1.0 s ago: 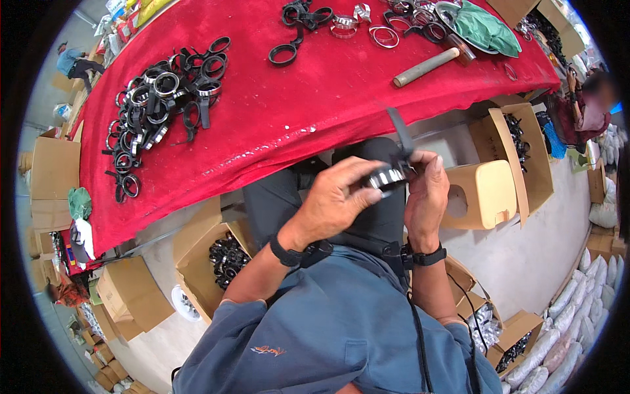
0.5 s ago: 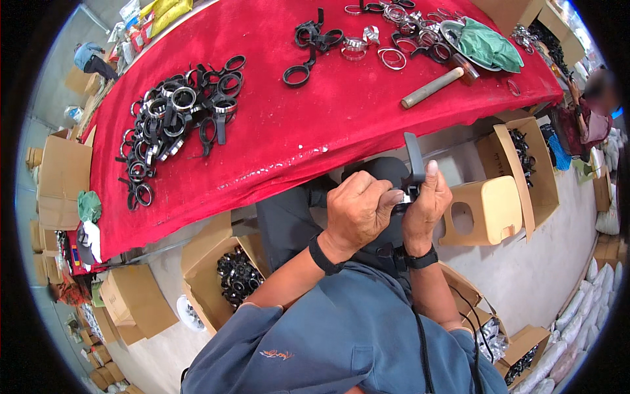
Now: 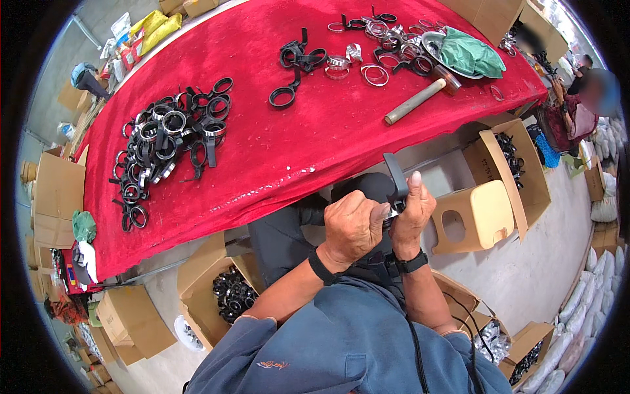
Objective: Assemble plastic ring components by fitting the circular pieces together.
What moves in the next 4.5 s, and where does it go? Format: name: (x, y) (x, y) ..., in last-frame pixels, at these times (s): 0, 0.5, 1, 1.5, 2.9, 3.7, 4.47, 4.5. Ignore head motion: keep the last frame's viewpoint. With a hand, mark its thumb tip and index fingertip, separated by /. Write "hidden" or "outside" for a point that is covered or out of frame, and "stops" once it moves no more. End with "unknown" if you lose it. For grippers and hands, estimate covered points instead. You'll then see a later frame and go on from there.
black plastic ring clamp with chrome ring: (393, 209) (394, 220) (391, 224) (389, 227) (390, 230) (393, 226) (383, 221) (384, 219)
left hand: (387, 202)/(376, 211) (387, 231)/(378, 208) (390, 237)/(381, 216) (394, 239)/(385, 226) (399, 249)/(390, 230) (399, 242)/(392, 226) (393, 234)/(383, 224) (394, 233)/(384, 223)
right hand: (419, 172)/(403, 199) (421, 183)/(401, 204) (414, 183)/(403, 213) (413, 188)/(395, 211) (410, 189)/(396, 212) (410, 192)/(393, 206) (402, 193)/(392, 211) (403, 192)/(392, 210)

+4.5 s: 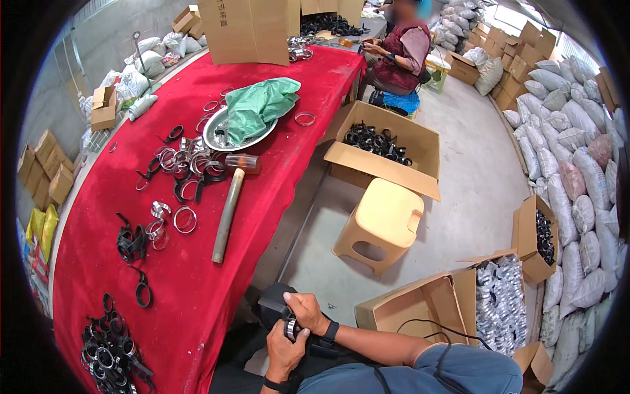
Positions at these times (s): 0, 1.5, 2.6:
left hand: (308, 330)/(294, 329) (308, 327)/(295, 323) (288, 339)/(281, 336)

